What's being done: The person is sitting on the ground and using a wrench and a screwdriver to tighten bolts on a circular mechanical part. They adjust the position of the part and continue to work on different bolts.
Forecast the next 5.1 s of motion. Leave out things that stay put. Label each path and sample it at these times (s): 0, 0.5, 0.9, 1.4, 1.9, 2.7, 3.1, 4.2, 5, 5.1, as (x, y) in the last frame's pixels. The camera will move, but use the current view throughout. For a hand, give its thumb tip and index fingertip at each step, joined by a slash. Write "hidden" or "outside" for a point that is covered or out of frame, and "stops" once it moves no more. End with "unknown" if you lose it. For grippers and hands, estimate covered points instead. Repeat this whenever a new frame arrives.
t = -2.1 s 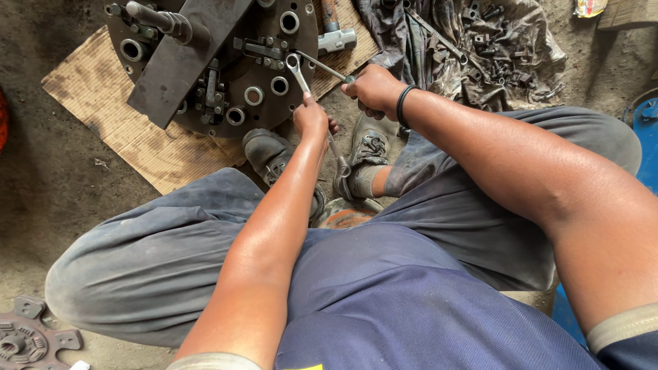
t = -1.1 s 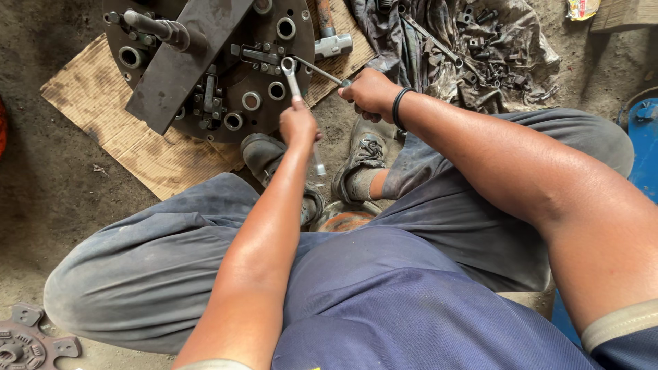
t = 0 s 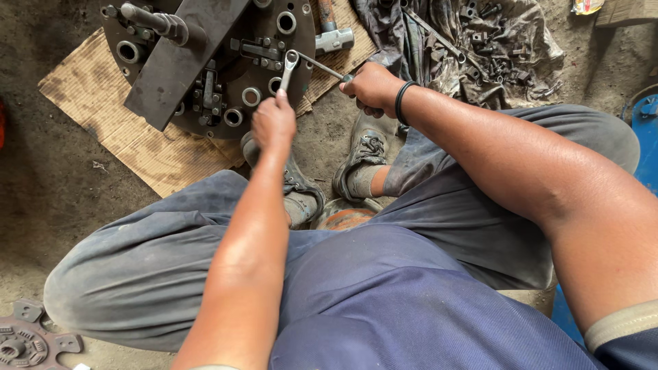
silver ring wrench: (276, 114) (335, 100) (331, 99) (301, 116) (315, 111) (326, 104) (298, 112) (311, 112) (292, 116) (306, 115)
left hand: (282, 89)/(286, 111) (315, 78)/(336, 93) (312, 79)/(334, 93) (293, 92)/(305, 112) (301, 84)/(316, 102) (308, 77)/(329, 97) (292, 86)/(304, 110) (300, 92)/(319, 111) (287, 90)/(298, 113) (297, 91)/(313, 113)

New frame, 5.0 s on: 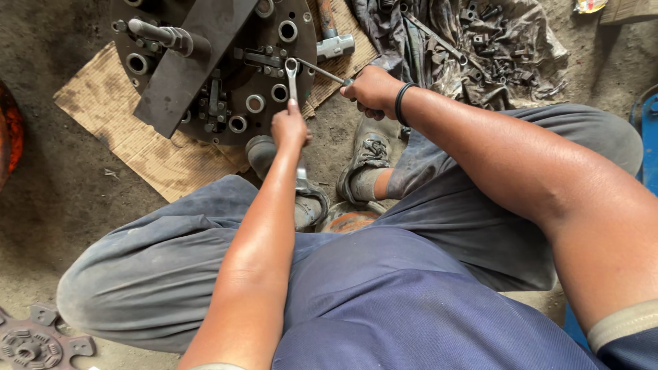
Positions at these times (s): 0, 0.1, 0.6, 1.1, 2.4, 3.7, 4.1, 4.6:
silver ring wrench: (296, 121) (310, 120) (274, 116) (320, 117) (299, 120) (280, 118) (326, 114) (269, 115)
left hand: (291, 96)/(302, 119) (301, 97)/(317, 118) (285, 89)/(283, 117) (306, 93)/(327, 113) (296, 94)/(305, 121) (281, 96)/(285, 118) (314, 98)/(331, 115) (273, 98)/(274, 116)

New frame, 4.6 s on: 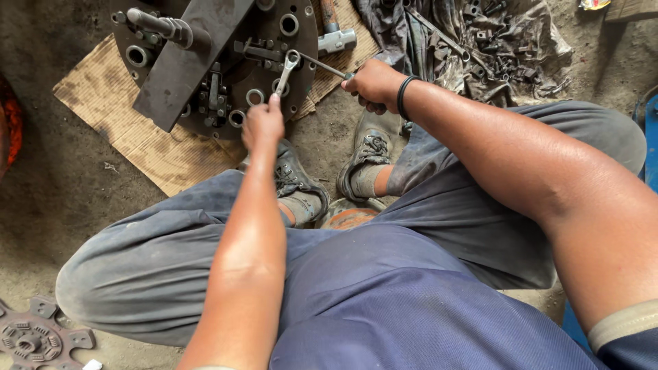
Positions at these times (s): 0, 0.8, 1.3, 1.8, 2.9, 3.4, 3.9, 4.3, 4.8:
silver ring wrench: (269, 111) (264, 108) (309, 114) (264, 108) (298, 112) (298, 115) (311, 113) (292, 117) (299, 117)
left hand: (274, 93)/(275, 112) (274, 93)/(270, 110) (301, 96)/(319, 119) (277, 89)/(273, 113) (293, 92)/(303, 115) (300, 94)/(306, 114) (303, 93)/(320, 115) (298, 94)/(301, 115) (295, 101)/(306, 122)

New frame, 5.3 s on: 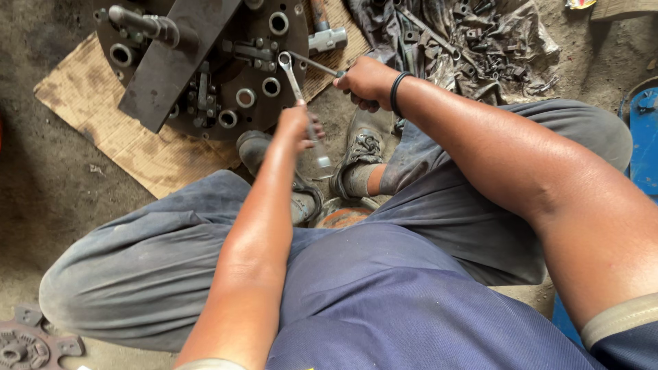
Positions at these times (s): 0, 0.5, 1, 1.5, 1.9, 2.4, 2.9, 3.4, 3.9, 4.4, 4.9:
silver ring wrench: (304, 112) (279, 113) (312, 111) (296, 114) (280, 116) (316, 110) (263, 110) (318, 105) (252, 108) (311, 111) (261, 110)
left hand: (303, 99)/(313, 114) (279, 100)/(287, 119) (309, 96)/(324, 111) (294, 88)/(300, 105) (285, 94)/(287, 110) (305, 87)/(322, 103) (274, 88)/(273, 107) (303, 85)/(322, 102) (269, 84)/(268, 106) (300, 89)/(317, 107) (270, 86)/(270, 107)

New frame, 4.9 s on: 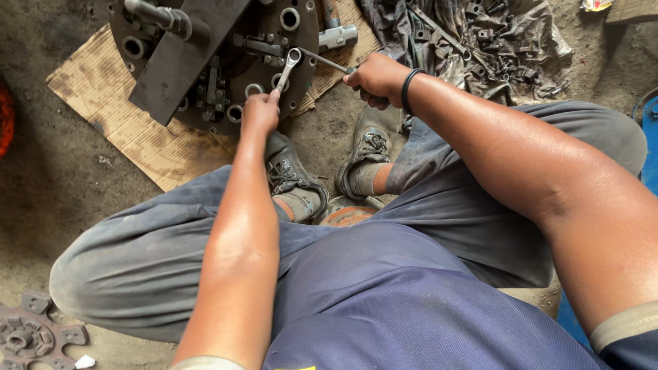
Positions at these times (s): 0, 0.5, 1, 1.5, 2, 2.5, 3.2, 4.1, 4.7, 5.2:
silver ring wrench: (268, 106) (321, 107) (267, 105) (305, 114) (270, 106) (326, 103) (305, 111) (344, 90) (322, 105) (288, 115)
left hand: (279, 82)/(278, 103) (306, 86)/(324, 103) (281, 86)/(279, 106) (300, 91)/(312, 111) (281, 86)/(279, 101) (311, 84)/(330, 98) (300, 86)/(309, 107) (326, 64)/(348, 74) (312, 79)/(328, 97) (295, 86)/(297, 108)

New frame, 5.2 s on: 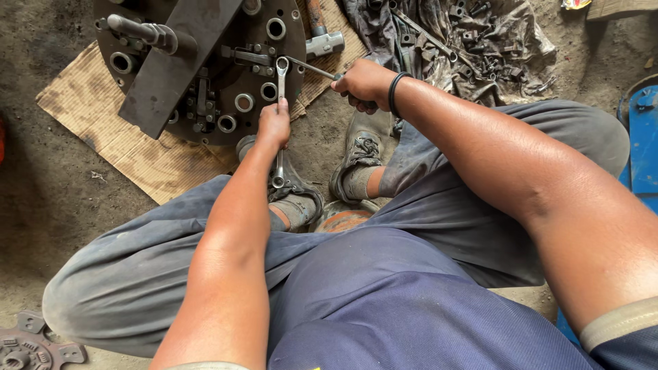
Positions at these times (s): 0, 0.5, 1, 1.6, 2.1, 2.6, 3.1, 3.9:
silver ring wrench: (281, 122) (274, 117) (318, 110) (281, 103) (125, 58) (109, 87) (115, 47) (111, 34)
green-handled screwdriver: (335, 77) (332, 76) (333, 79) (335, 61) (338, 33) (359, 56) (358, 63) (347, 64)
left hand: (286, 94)/(289, 115) (278, 90)/(279, 107) (301, 89)/(322, 102) (275, 76)/(291, 100) outside outside/(74, 12) (130, 34)/(129, 75) (133, 25)/(129, 40)
right hand: (332, 86)/(343, 98) (328, 83)/(342, 96) (331, 89)/(340, 99) (332, 73)/(353, 77) (339, 51)/(359, 49) (367, 73)/(384, 58) (367, 80)/(381, 65) (360, 80)/(372, 62)

